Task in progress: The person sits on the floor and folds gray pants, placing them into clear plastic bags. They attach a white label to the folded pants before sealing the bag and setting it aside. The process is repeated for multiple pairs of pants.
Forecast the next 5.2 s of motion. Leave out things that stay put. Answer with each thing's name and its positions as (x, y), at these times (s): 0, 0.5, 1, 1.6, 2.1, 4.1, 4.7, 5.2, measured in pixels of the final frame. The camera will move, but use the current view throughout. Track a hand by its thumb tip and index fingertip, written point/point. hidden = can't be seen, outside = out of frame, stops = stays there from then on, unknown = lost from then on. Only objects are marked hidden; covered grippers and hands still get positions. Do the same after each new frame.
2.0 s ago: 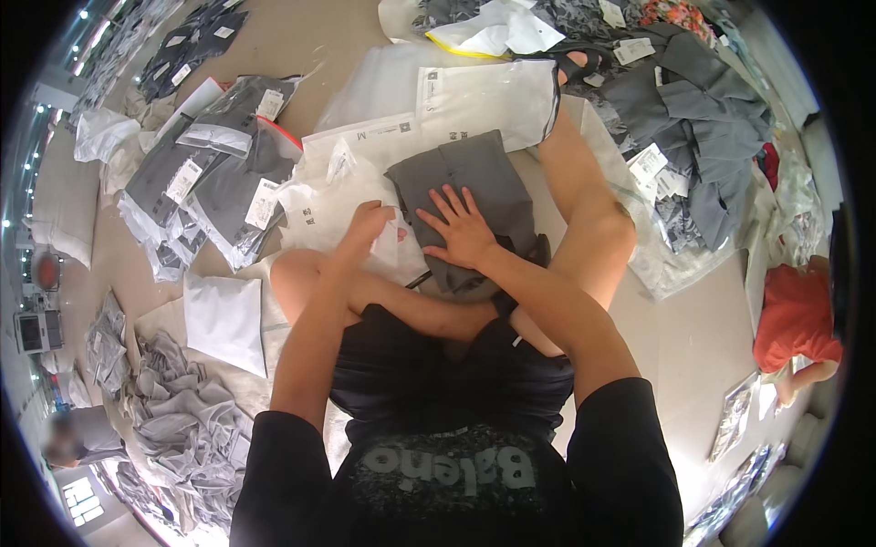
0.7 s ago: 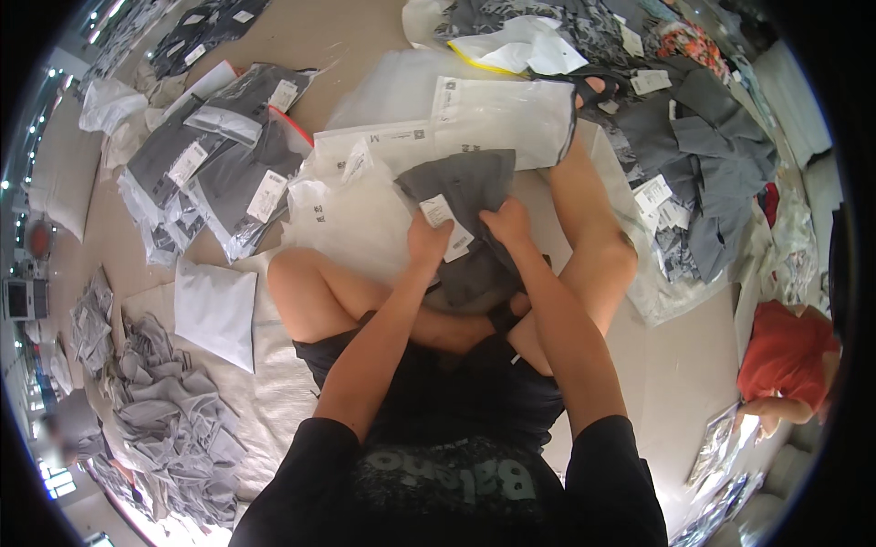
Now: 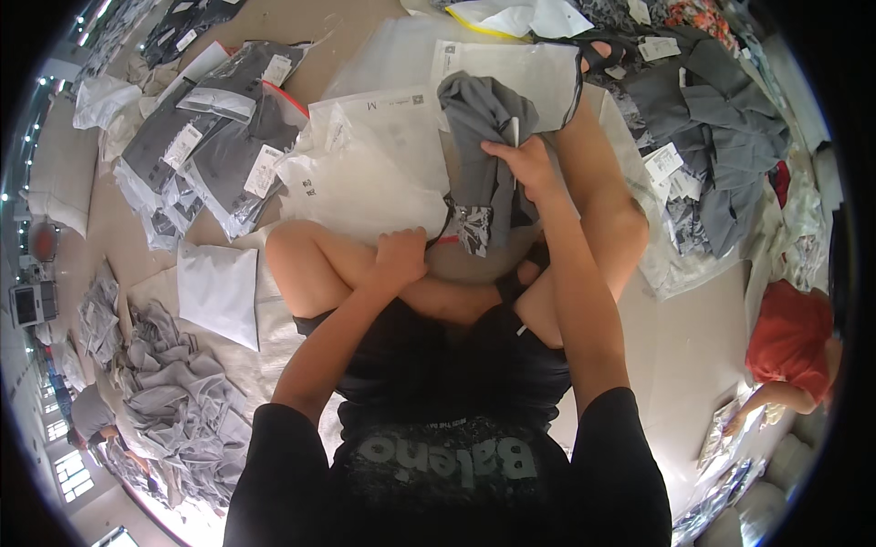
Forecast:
gray garment with patterned cuffs: (486, 150) (497, 182) (463, 210) (426, 280) (455, 226) (458, 175) (429, 123) (428, 129)
white paper label: (515, 131) (544, 158) (496, 178) (442, 254) hidden hidden hidden (402, 142)
clear plastic bag with black zipper: (367, 178) (361, 164) (361, 168) (371, 154) (395, 150) (470, 172) (418, 126) (417, 129)
left hand: (423, 254)/(415, 246) (411, 220)/(407, 212) (440, 222)/(442, 191) (377, 177)/(380, 172) (389, 209)/(400, 186) (420, 241)/(414, 207) (416, 229)/(408, 223) (420, 225)/(412, 215)
right hand: (485, 150)/(492, 151) (515, 177)/(500, 157) (472, 209)/(475, 205) (440, 296)/(438, 274) (457, 224)/(475, 219) (457, 169)/(481, 173) (413, 141)/(463, 129) (427, 184)/(417, 156)

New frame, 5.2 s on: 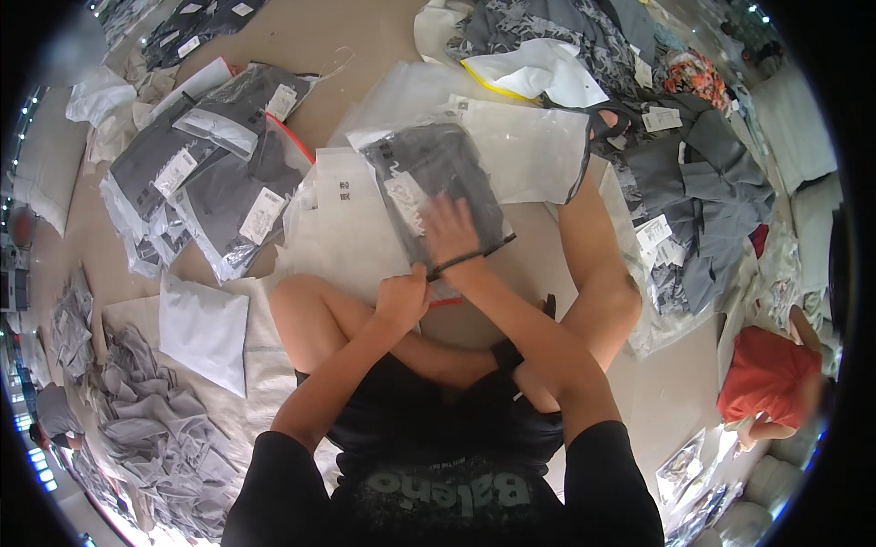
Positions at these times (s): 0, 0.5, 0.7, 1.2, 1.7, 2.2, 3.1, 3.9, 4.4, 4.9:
gray garment with patterned cuffs: (435, 189) (423, 190) (427, 196) (426, 197) (415, 211) (392, 238) hidden (445, 243) (325, 165) (231, 194)
white paper label: (408, 200) (393, 210) (388, 212) (385, 200) hidden hidden hidden (403, 218) (272, 132) hidden
clear plastic bag with black zipper: (431, 194) (420, 193) (424, 198) (423, 196) (422, 247) (399, 267) (484, 212) (445, 243) (325, 165) (231, 194)
clear plastic bag with black zipper: (523, 150) (523, 150) (523, 150) (523, 150) (523, 150) (523, 150) (523, 150) (523, 150) (480, 172) (484, 195)
left hand: (420, 286)/(414, 276) (409, 284)/(401, 283) (401, 282)/(394, 281) (380, 262)/(371, 268) (289, 203)/(299, 192) (529, 271)/(533, 257) (366, 175)/(367, 167) (413, 230)/(395, 230) (285, 140)/(283, 139) (274, 178)/(269, 174)
right hand: (429, 245)/(423, 216) (429, 207)/(458, 176) (437, 267)/(445, 231) (490, 244)/(491, 238) (541, 229)/(535, 217) (546, 257)/(540, 246) (601, 206)/(591, 196) (425, 238)/(445, 199) (541, 166)/(553, 136) (498, 158)/(501, 139)

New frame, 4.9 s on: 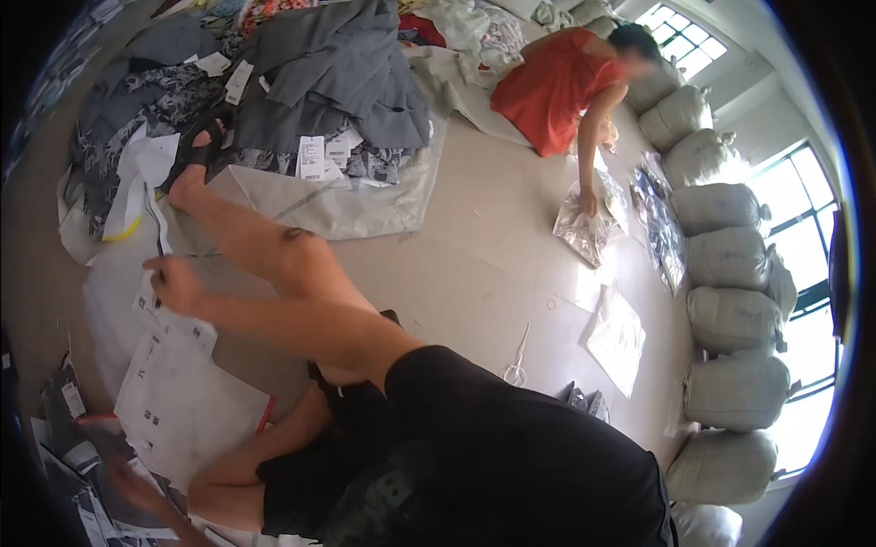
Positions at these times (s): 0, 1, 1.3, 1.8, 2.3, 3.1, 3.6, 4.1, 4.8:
clear plastic bag with black zipper: (167, 321) (217, 385) (222, 390) (230, 381) (216, 374) (233, 367) stops
bagged beige garment: (584, 226) (584, 226) (584, 226) (584, 226) (584, 226) (563, 223) (493, 251) (469, 255) (476, 251)
left hand: (114, 456)/(112, 457) (206, 388)/(193, 378) (216, 396)/(207, 399) (212, 402)/(202, 405) (212, 404)/(201, 408) (155, 403)/(149, 404) (148, 429)/(150, 436) (160, 426)/(159, 437) (162, 423)/(162, 432)
right hand: (158, 280)/(148, 267) (248, 465)/(249, 462) (243, 462)/(243, 460) (237, 459)/(235, 459) (281, 463)/(268, 455) (553, 265)/(553, 258) (499, 261)/(499, 251) (441, 276)/(463, 260) (447, 263)/(476, 238)

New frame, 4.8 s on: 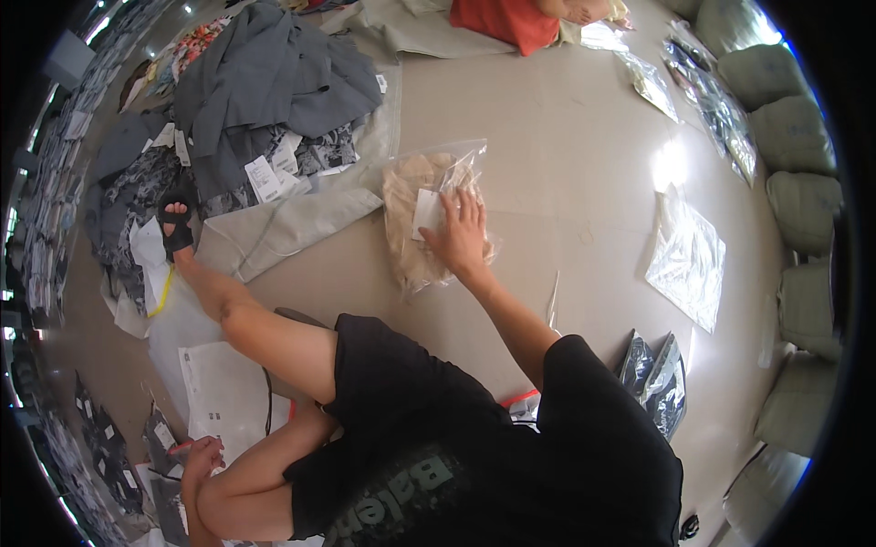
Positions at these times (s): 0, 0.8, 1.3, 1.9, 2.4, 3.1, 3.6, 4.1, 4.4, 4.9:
bagged beige garment: (435, 215) (475, 211) (582, 180) (617, 242) (734, 139) (719, 99) hidden hidden hidden hidden
gray garment with patterned cuffs: (271, 79) (271, 79) (271, 79) (271, 79) (271, 79) (271, 79) (271, 79) (258, 72) (143, 106) (173, 347)
left hand: (217, 442)/(219, 449) (228, 408)/(217, 391) (256, 401)/(237, 380) (259, 399)/(251, 387) (262, 403)/(255, 389) (268, 425)/(267, 398) (270, 413)/(269, 417) (249, 401)/(250, 404) (213, 373)/(212, 368) (148, 343)/(145, 338)
right hand: (429, 228)/(453, 190) (495, 202)/(491, 190) (600, 161)/(596, 156) (621, 219)/(612, 214) (757, 167)/(760, 168) (464, 228)/(455, 224) (323, 131)/(324, 126) (196, 89)/(205, 93) (67, 177)/(73, 183) (162, 430)/(153, 422)

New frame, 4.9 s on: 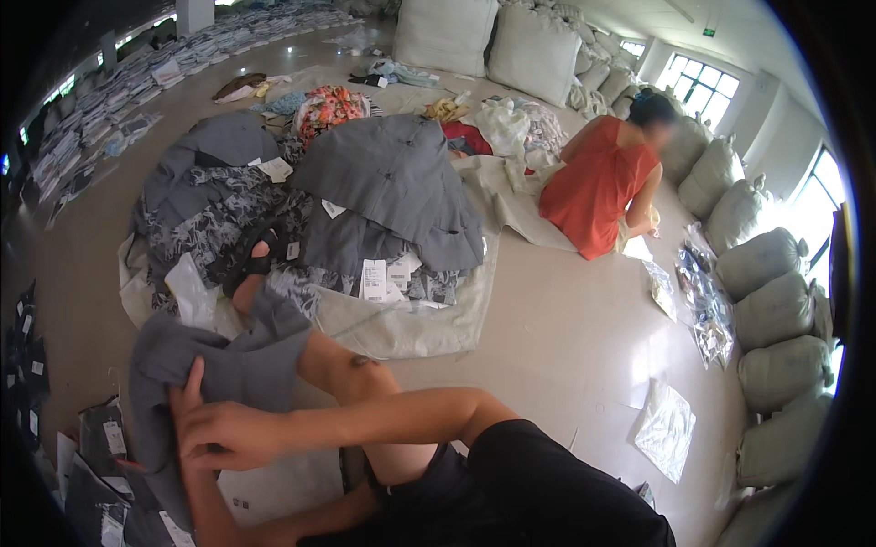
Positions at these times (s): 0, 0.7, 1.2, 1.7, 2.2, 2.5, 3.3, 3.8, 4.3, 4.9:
gray garment with patterned cuffs: (205, 376) (227, 415) (268, 439) (255, 443) (231, 430) (144, 336) (197, 374) (189, 383) (136, 433) (123, 337)
left hand: (198, 361)/(190, 351) (190, 486)/(182, 476) (280, 497)/(259, 488) (269, 521)/(255, 528) (185, 498)/(170, 490) unknown
right hand: (210, 473)/(197, 457) (246, 427)/(237, 417) (259, 427)/(275, 419) (267, 465)/(260, 460) (181, 448)/(178, 433) unknown

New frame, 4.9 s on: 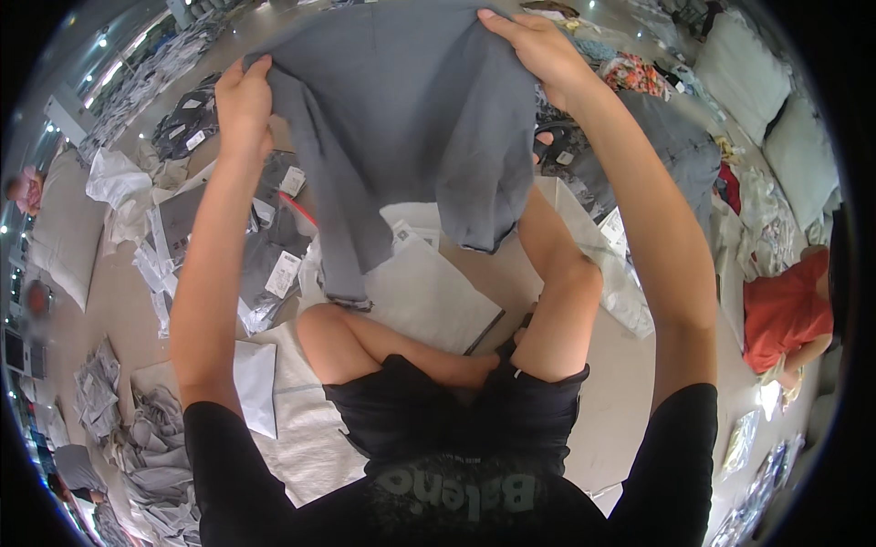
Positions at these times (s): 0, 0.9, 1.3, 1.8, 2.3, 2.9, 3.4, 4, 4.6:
gray garment with patterned cuffs: (397, 109) (408, 150) (434, 206) (435, 228) (435, 227) (444, 223) (435, 209) (442, 271) (449, 280)
left hand: (265, 56)/(271, 51) (378, 21)/(288, 4) (407, 56)/(367, 52) (420, 256)/(398, 248) (428, 269)/(426, 255) (449, 232)/(450, 223) (449, 234)/(449, 225) (393, 257)/(392, 245) (421, 280)/(399, 289)
right hand: (483, 14)/(478, 32) (600, 53)/(544, 25) (479, 121)/(477, 120) (471, 225)/(479, 218) (430, 250)/(430, 231) (455, 163)/(461, 149) (430, 146)/(435, 146) (492, 270)/(488, 262) (479, 263)/(490, 239)

